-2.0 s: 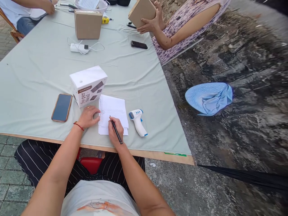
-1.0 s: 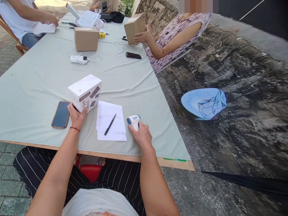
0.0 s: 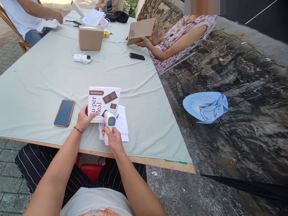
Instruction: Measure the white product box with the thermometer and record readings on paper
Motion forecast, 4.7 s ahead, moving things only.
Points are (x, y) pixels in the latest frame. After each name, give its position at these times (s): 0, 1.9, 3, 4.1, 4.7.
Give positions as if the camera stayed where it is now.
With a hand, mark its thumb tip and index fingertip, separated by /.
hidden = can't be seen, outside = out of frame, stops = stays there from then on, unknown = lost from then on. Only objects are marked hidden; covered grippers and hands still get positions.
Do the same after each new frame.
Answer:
white Super Meal product box: (104, 104) (91, 92) (95, 92) stops
white and blue infrared thermometer: (108, 125) (135, 122) (138, 126) stops
black pen: (112, 124) (112, 124) hidden (117, 132) (118, 132)
left hand: (97, 113)/(94, 107) (85, 106)/(78, 98) (98, 126)/(105, 122) (101, 125)/(104, 124) (102, 125)/(104, 125)
right hand: (104, 126)/(104, 128) (131, 126)/(137, 122) unknown

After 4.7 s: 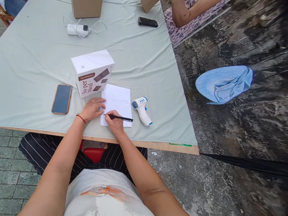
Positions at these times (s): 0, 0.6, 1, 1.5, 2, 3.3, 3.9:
black pen: (119, 117) (119, 118) (120, 117) (121, 117) (120, 117) (129, 112) (124, 111)
right hand: (107, 115)/(107, 116) (107, 115)/(107, 116) (108, 115)/(108, 116) (109, 115)/(108, 116) (108, 116)/(108, 117) (112, 112)/(110, 109) (110, 112)/(108, 108)

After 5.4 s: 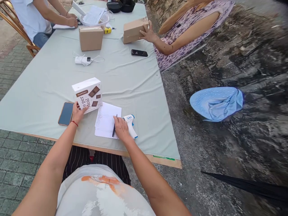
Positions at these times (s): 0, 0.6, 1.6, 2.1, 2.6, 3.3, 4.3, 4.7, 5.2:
white and blue infrared thermometer: (130, 125) (127, 120) (93, 109) (93, 109) (92, 110) (105, 127) (130, 127) (132, 130) (132, 130)
black pen: (114, 127) (105, 120) (105, 120) (105, 120) (105, 120) (105, 120) (105, 120) (105, 120) (108, 129)
right hand: (117, 123)/(113, 117) (123, 124)/(128, 116) (94, 110)/(95, 112) (93, 110)/(93, 113) (92, 111)/(93, 114) (105, 127)/(104, 129) (128, 130)/(132, 127) (123, 127)/(125, 121) (114, 123)/(112, 117)

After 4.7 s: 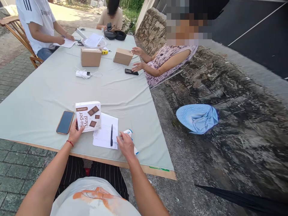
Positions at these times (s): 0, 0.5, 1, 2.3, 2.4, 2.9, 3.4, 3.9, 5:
white Super Meal product box: (89, 116) (89, 117) (86, 106) (95, 103) stops
black pen: (112, 135) (111, 137) (122, 151) (118, 145) (117, 143) (109, 131) (109, 129) (109, 130) (107, 130)
left hand: (84, 126)/(80, 118) (84, 126)/(80, 118) (85, 119)/(76, 110) (97, 142)/(98, 134) (98, 142)/(98, 135) (100, 140)/(100, 131) (99, 140)/(100, 133) stops
right hand: (120, 137)/(122, 132) (112, 133)/(110, 127) (117, 145)/(116, 143) (115, 142)/(116, 136) (116, 143)/(116, 135) (108, 141)/(107, 139) (105, 140)/(104, 141) (105, 141)/(104, 142) (103, 140)/(102, 142)

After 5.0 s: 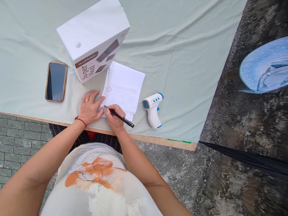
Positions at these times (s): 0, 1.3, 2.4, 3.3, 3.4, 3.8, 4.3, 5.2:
black pen: (119, 116) (120, 117) (122, 116) (121, 116) (121, 116) (122, 117) (123, 117) (122, 107)
right hand: (107, 108)/(106, 110) (108, 108)/(107, 110) (109, 108)/(108, 110) (109, 108)/(108, 110) (109, 108)/(108, 110) (109, 109)/(109, 111) (111, 108)/(110, 111) (122, 100)/(119, 92)

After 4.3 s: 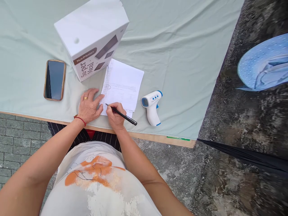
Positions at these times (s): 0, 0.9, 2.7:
white Super Meal product box: (92, 38) (92, 38) (89, 65)
white and blue infrared thermometer: (152, 107) (152, 107) (102, 101)
black pen: (122, 115) (121, 104) (127, 98)
left hand: (101, 105)/(103, 96) (97, 103)/(103, 96) (80, 89)/(76, 77)
right hand: (109, 106)/(109, 109) (121, 98)/(118, 90) (99, 105)/(98, 105)

